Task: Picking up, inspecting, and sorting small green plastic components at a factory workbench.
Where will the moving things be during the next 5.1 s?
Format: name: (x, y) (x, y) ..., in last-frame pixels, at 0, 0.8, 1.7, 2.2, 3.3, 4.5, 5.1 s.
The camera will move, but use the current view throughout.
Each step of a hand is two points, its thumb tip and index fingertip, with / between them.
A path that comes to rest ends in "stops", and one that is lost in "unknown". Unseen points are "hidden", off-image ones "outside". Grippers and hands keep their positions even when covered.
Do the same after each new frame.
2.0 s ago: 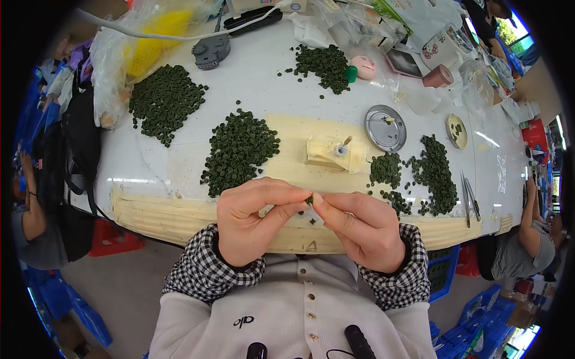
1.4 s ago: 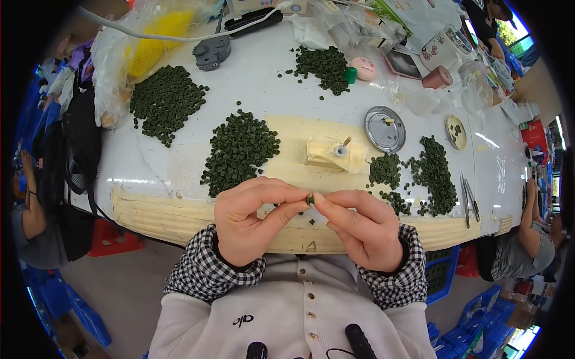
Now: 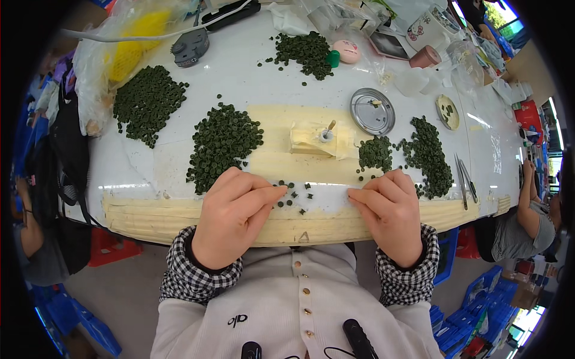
small green plastic piece: hidden hidden (315, 191) (303, 191) (301, 186) stops
left hand: (269, 198)/(279, 189) (245, 166)/(244, 160) (287, 203)/(291, 184) (289, 204)/(293, 188) (283, 198)/(292, 185) (285, 197)/(291, 183) (288, 197)/(291, 182)
right hand: (359, 202)/(360, 193) (345, 204)/(348, 198) (319, 195)/(323, 186) (308, 197)/(312, 185) (312, 200)/(307, 186) (309, 210)/(299, 188) (316, 209)/(306, 184)

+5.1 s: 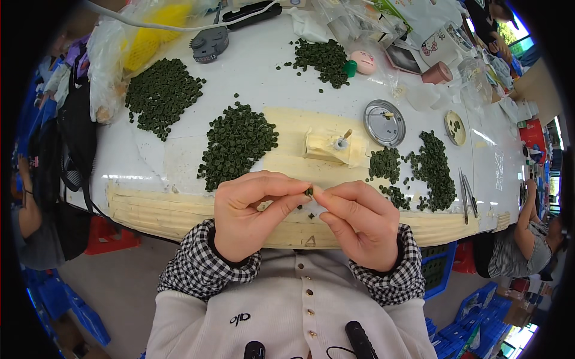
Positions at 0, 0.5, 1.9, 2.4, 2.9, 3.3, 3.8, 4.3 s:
wooden-handled glue needle: (347, 136) (345, 134) (358, 141) (340, 136) stops
right hand: (326, 214)/(320, 189) (351, 142)/(356, 131) (363, 137)/(373, 137) (344, 196)/(337, 167) (321, 216)/(307, 186) (323, 215)/(311, 186) (320, 216)/(312, 189) (319, 215)/(312, 191)

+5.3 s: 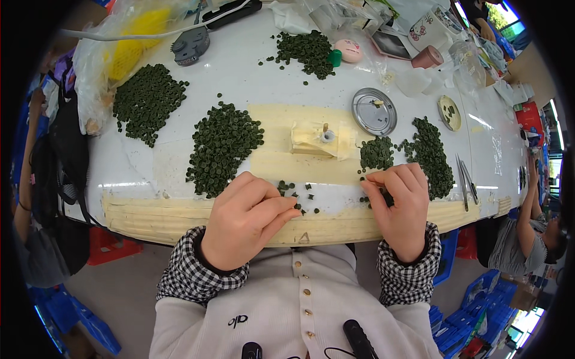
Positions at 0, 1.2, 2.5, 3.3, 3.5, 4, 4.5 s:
small green plastic disc: (297, 206) (294, 194) (297, 191) (300, 193) (293, 185) (293, 186) (302, 192)
small green plastic piece: hidden hidden hidden (321, 186) (319, 182) (311, 185) (307, 187)
left hand: (289, 213)/(289, 202) (288, 202)/(287, 188) (287, 195)/(295, 182) (291, 201)/(298, 185) (287, 194)/(293, 177) (284, 190)/(294, 177) (293, 200)/(297, 184)
right hand: (372, 186)/(376, 181) (336, 204)/(335, 197) (323, 194)/(319, 182) (327, 192)/(318, 181) (324, 191)/(325, 179) (320, 190)/(320, 180) (316, 193)/(318, 183)

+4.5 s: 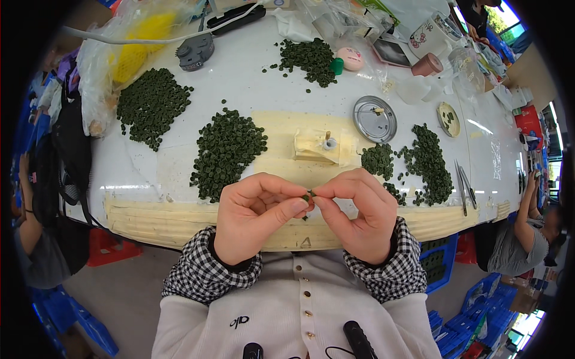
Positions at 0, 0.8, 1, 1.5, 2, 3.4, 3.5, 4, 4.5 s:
wooden-handled glue needle: (328, 136) (328, 136) (328, 136) (328, 136) (328, 136) (328, 136) (328, 134) (325, 189) (321, 195)
small green plastic piece: (311, 193) (306, 194) (306, 193) (302, 189) (302, 190) (299, 191) (300, 191) (303, 193) (303, 195)
left hand: (297, 205)/(301, 189) (291, 195)/(299, 190) (290, 194)/(298, 191) (290, 197)/(296, 186) (291, 202)/(294, 185) (285, 200)/(289, 186) (286, 200)/(289, 187) (289, 202)/(291, 190) (291, 203)/(291, 191)
right hand: (319, 199)/(322, 189) (317, 204)/(315, 192) (319, 208)/(314, 193) (315, 209)/(307, 189) (317, 210)/(306, 188) (334, 140)/(341, 129) (333, 142)/(340, 133) (321, 195)/(329, 180) (312, 201)/(320, 185)

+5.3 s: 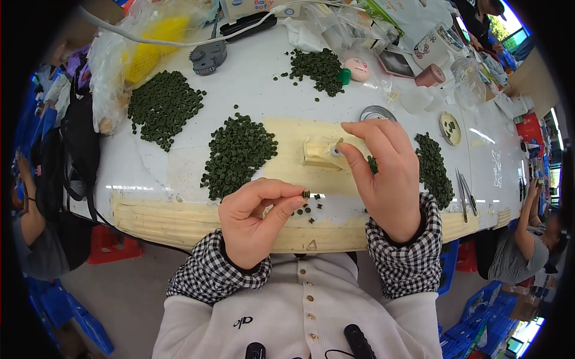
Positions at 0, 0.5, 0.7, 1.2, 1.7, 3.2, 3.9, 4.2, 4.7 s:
small green plastic disc: hidden hidden hidden hidden hidden (275, 205) (275, 205) (275, 205) (293, 206)
left hand: (295, 204)/(297, 190) (291, 203)/(291, 189) (294, 204)/(295, 192) (297, 206)/(299, 194) (297, 208)/(298, 194) outside outside (274, 341)/(266, 344) (272, 212)/(269, 205)
right hand: (351, 145)/(354, 134) (318, 216)/(311, 188) (318, 217)/(307, 190) (322, 216)/(311, 193) (319, 217)/(310, 195) (363, 204)/(366, 196) (353, 207)/(358, 202) (357, 202)/(361, 199) (342, 216)/(340, 202)

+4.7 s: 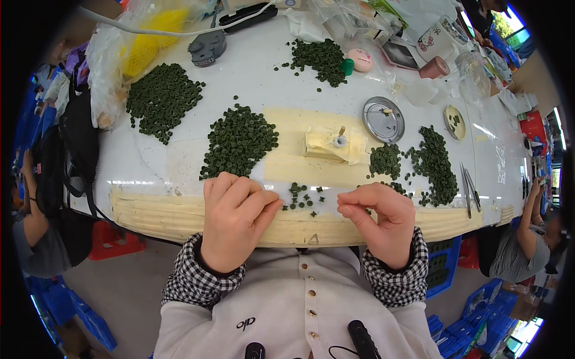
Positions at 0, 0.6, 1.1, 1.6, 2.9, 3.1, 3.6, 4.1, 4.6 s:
small green plastic disc: (295, 198) (320, 200) (321, 201) (319, 199) (310, 183) (312, 184) (312, 187) (312, 185) (308, 184)
small green plastic piece: hidden (343, 201) (326, 201) (324, 200) (311, 183) (314, 183) (314, 187) (314, 185) (310, 184)
left hand: (274, 204)/(271, 197) (311, 209)/(314, 194) (310, 210)/(315, 194) (307, 207)/(309, 193) (301, 196)/(301, 179) (302, 193)/(303, 178) (302, 195)/(307, 182) (303, 197)/(306, 182) (300, 197)/(301, 180)
right hand: (346, 209)/(344, 194) (343, 211)/(340, 192) (330, 206)/(328, 191) (328, 208)/(326, 193) (334, 207)/(320, 179) (331, 210)/(319, 184) (331, 210)/(318, 187) (330, 210)/(320, 184) (344, 139)/(350, 124)

